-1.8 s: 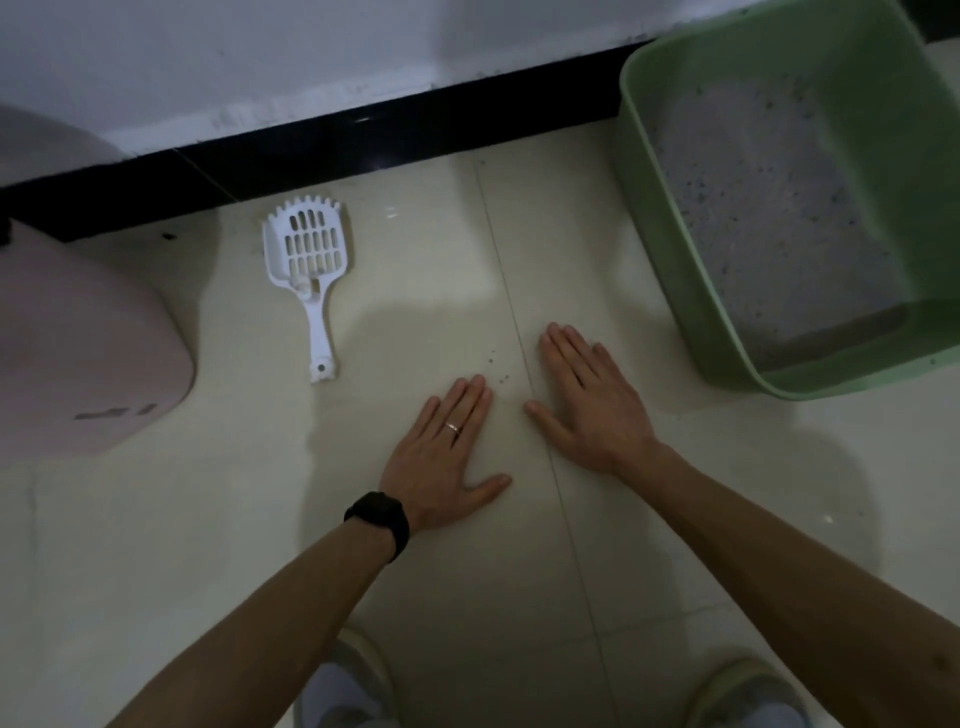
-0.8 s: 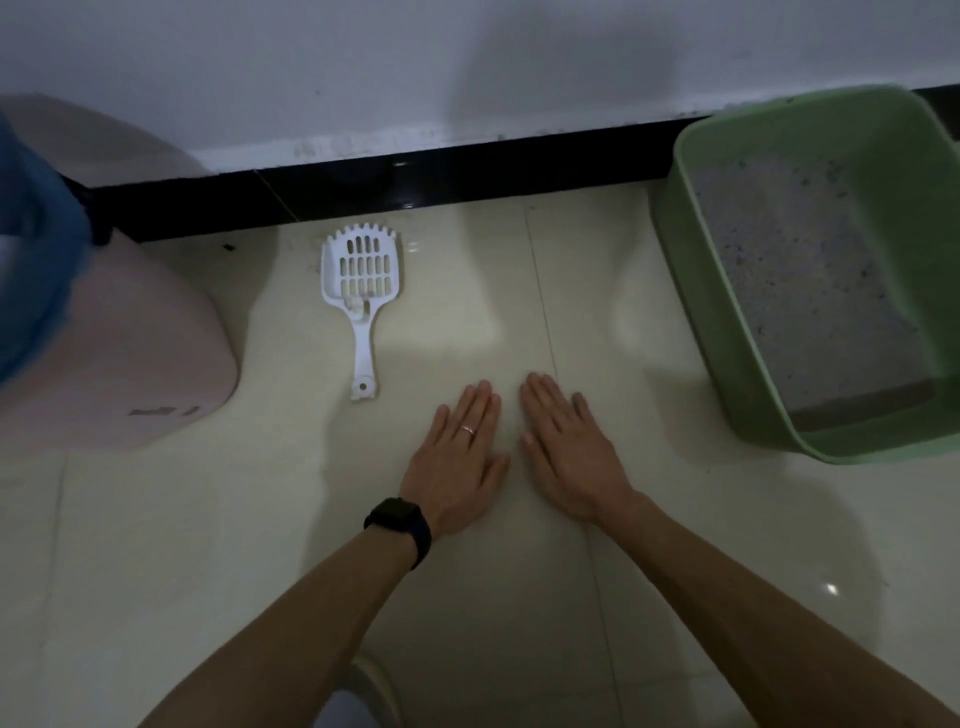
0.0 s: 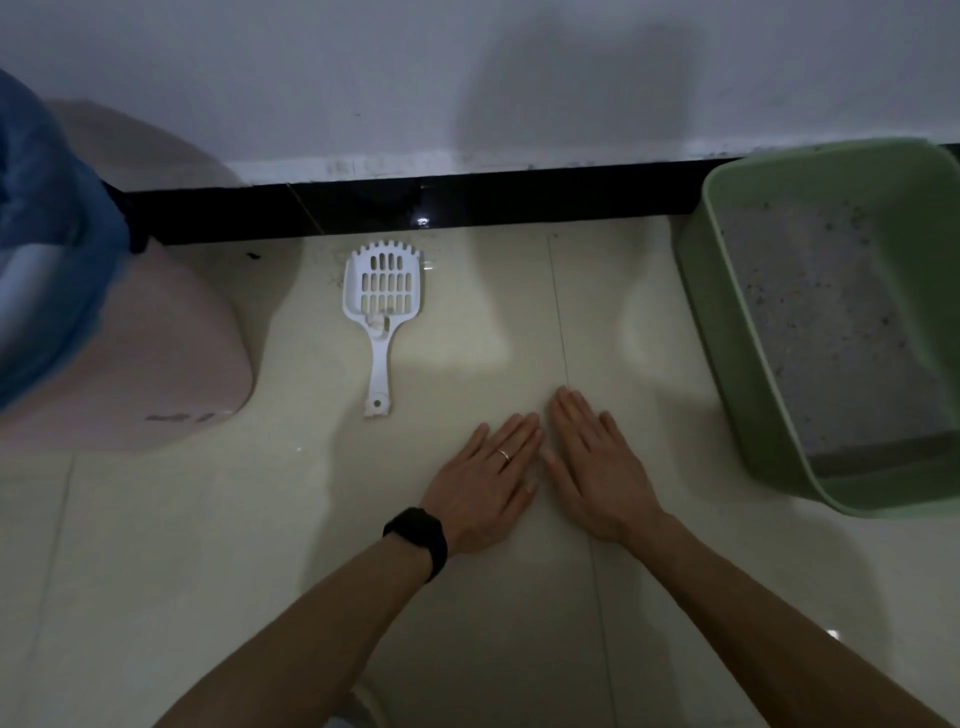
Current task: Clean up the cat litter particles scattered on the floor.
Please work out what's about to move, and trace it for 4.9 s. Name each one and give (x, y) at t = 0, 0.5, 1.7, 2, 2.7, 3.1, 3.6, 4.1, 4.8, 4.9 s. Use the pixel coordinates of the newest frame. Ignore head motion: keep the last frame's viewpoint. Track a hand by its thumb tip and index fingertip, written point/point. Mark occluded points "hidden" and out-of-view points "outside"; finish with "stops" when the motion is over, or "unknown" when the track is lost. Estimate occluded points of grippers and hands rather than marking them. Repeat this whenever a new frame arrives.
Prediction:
scattered cat litter particles: (547, 433) (547, 433) (541, 462) (532, 473) (532, 473) (532, 473) (528, 474) (525, 476) hidden hidden
left hand: (531, 478)/(535, 427) (501, 481)/(495, 429) (521, 497)/(523, 444) (445, 478)/(458, 429) (501, 484)/(501, 427) (491, 476)/(504, 429) (468, 440)/(464, 386) (465, 436)/(468, 375) (491, 435)/(532, 455) (487, 431)/(530, 448)
right hand: (549, 451)/(556, 401) (546, 473)/(552, 420) (565, 480)/(575, 430) (493, 545)/(556, 448) (524, 531)/(572, 434) (526, 468)/(560, 400) (519, 481)/(534, 455) (534, 487)/(541, 477) (532, 453)/(517, 445) (526, 454)/(512, 439)

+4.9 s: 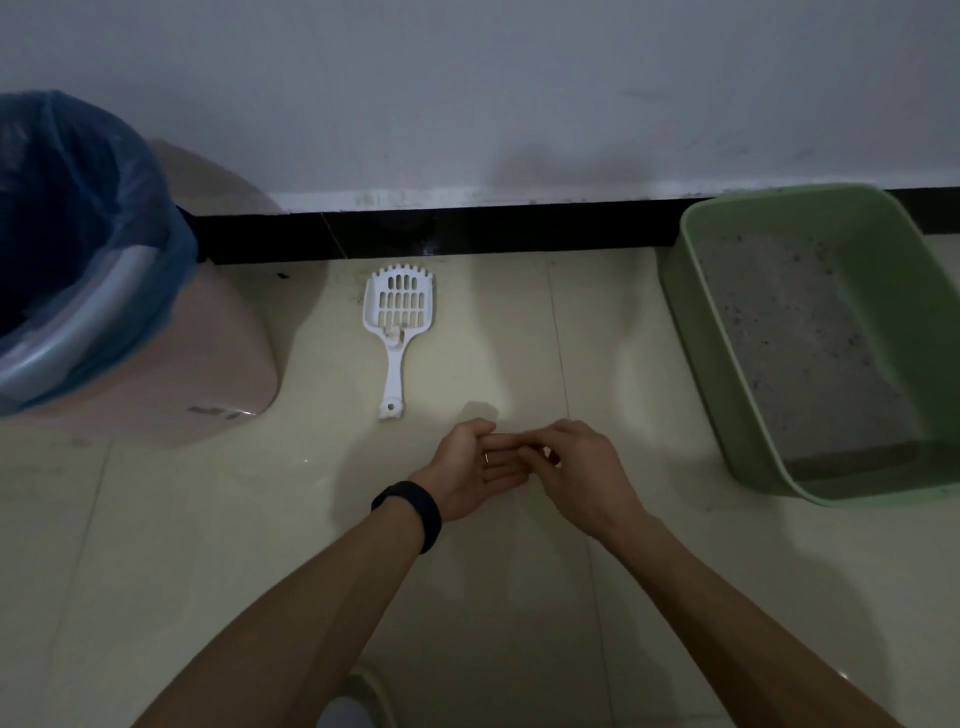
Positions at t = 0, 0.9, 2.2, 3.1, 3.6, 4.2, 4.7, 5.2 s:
left hand: (492, 431)/(531, 447) (447, 429)/(471, 443) (446, 412)/(439, 423) (432, 408)/(470, 416) (466, 412)/(509, 430) (422, 415)/(457, 421) stops
right hand: (527, 449)/(514, 436) (529, 480)/(527, 457) (513, 499)/(521, 454) (531, 466)/(537, 471) (509, 421)/(504, 426) (533, 490)/(534, 454) (521, 485)/(528, 444) (518, 472)/(518, 460)

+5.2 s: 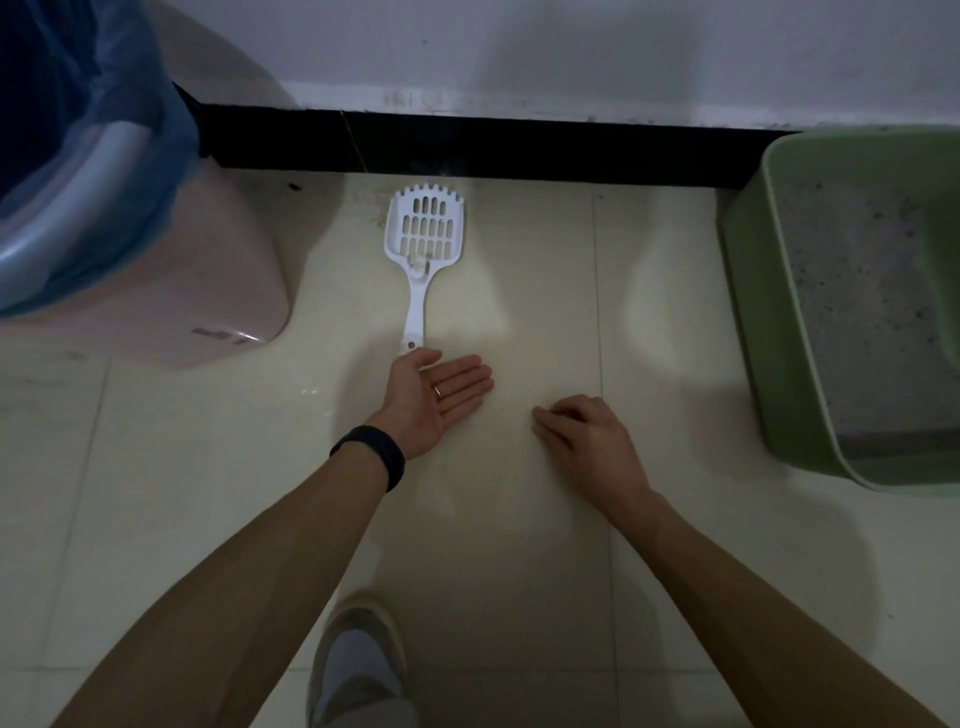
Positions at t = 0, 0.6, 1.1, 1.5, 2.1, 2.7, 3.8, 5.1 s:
left hand: (446, 359)/(484, 366) (478, 374)/(515, 391) (481, 377)/(510, 390) (445, 359)/(472, 368) (430, 398)/(466, 398) (411, 455)/(447, 437) (447, 429)/(492, 422) (421, 438)/(457, 423)
right hand: (543, 425)/(543, 412) (537, 402)/(537, 404) (591, 408)/(599, 377) (540, 452)/(541, 407) (533, 481)/(513, 429) (562, 495)/(584, 429) (548, 434)/(551, 441) (536, 454)/(536, 404)

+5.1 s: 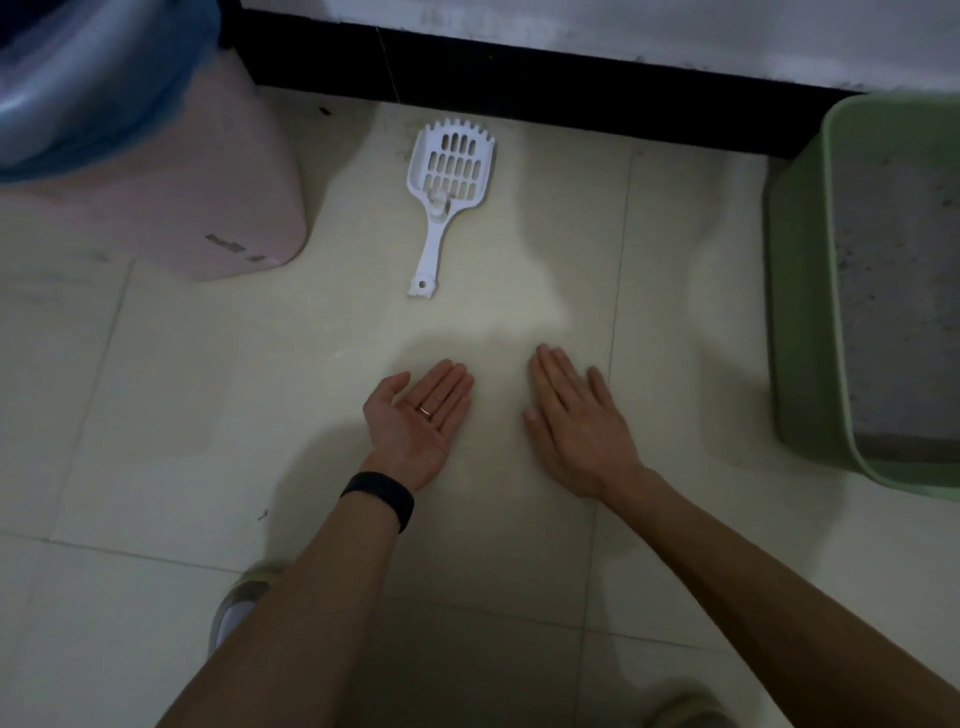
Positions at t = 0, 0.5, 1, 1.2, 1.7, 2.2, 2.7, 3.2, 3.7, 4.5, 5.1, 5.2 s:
left hand: (420, 376)/(458, 368) (420, 377)/(458, 369) (422, 377)/(460, 369) (422, 375)/(463, 368) (424, 375)/(464, 369) (415, 376)/(456, 370) (426, 368)/(468, 364) (450, 391)/(494, 392) (441, 386)/(484, 381) (424, 381)/(466, 378) stops
right hand: (533, 408)/(541, 360) (511, 390)/(512, 342) (524, 431)/(530, 384) (512, 443)/(515, 392) (547, 449)/(566, 391) (533, 442)/(558, 403) (537, 437)/(546, 433) (513, 398)/(512, 404) (558, 412)/(561, 390) (536, 431)/(545, 425) stops

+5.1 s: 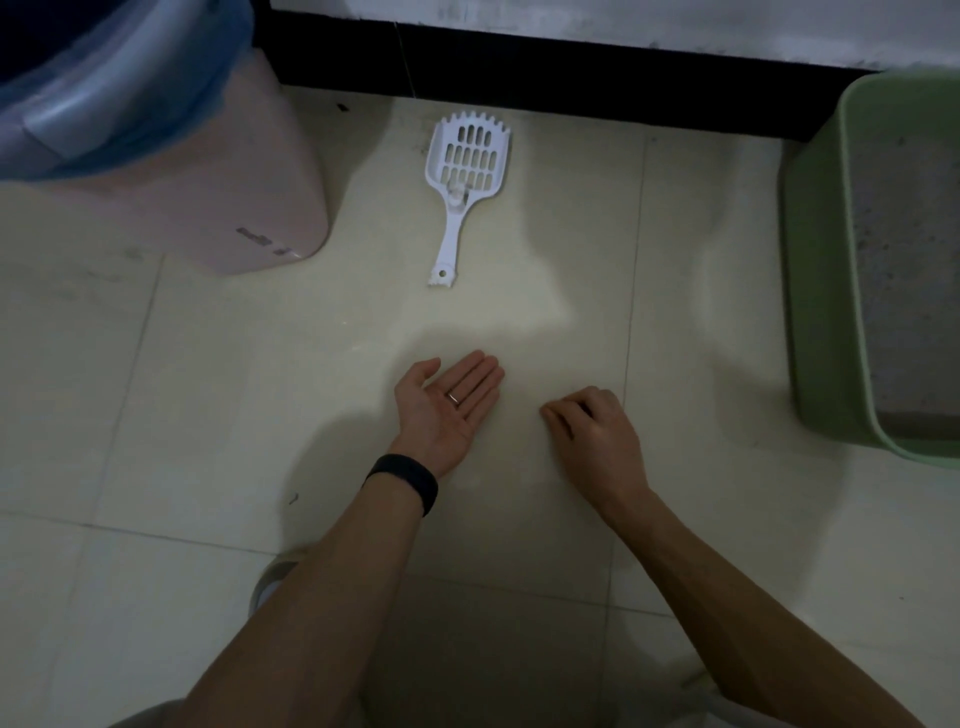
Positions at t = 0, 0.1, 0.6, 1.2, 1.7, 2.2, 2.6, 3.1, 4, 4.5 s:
left hand: (448, 364)/(487, 361) (449, 364)/(489, 361) (459, 362)/(500, 360) (493, 365)/(536, 365) (449, 364)/(489, 360) (457, 361)/(496, 358) (453, 362)/(492, 359) (459, 363)/(499, 362) (501, 378)/(542, 382) (501, 376)/(542, 379)
right hand: (553, 412)/(560, 411) (558, 408)/(565, 411) (576, 406)/(582, 414) (546, 373)/(539, 367) (588, 419)/(583, 389) (579, 428)/(587, 392) (576, 424)/(580, 386) (578, 448)/(583, 418) (568, 384)/(567, 385) (556, 390)/(544, 366)

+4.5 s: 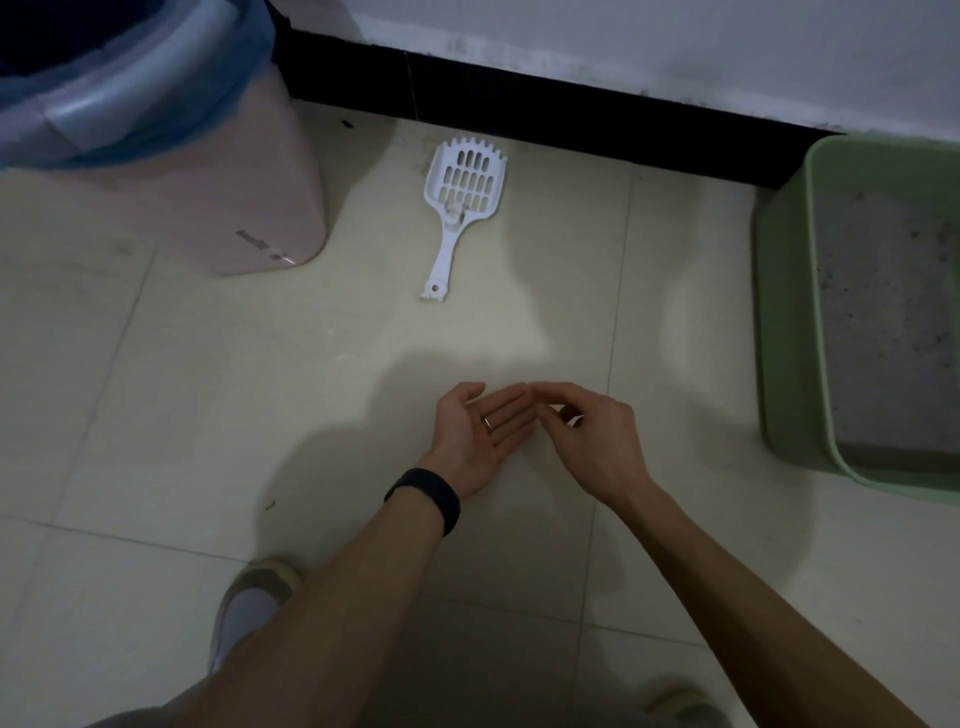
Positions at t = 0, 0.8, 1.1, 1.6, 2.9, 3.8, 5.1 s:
left hand: (488, 390)/(527, 394) (455, 379)/(493, 382) (457, 378)/(495, 381) (479, 394)/(518, 400) (416, 366)/(456, 365) (372, 366)/(415, 362) (375, 360)/(419, 356)
right hand: (540, 406)/(531, 382) (562, 470)/(564, 455) (563, 460)/(569, 460) (573, 397)/(570, 408) (522, 471)/(519, 421) (511, 457)/(499, 418) (549, 486)/(527, 444)

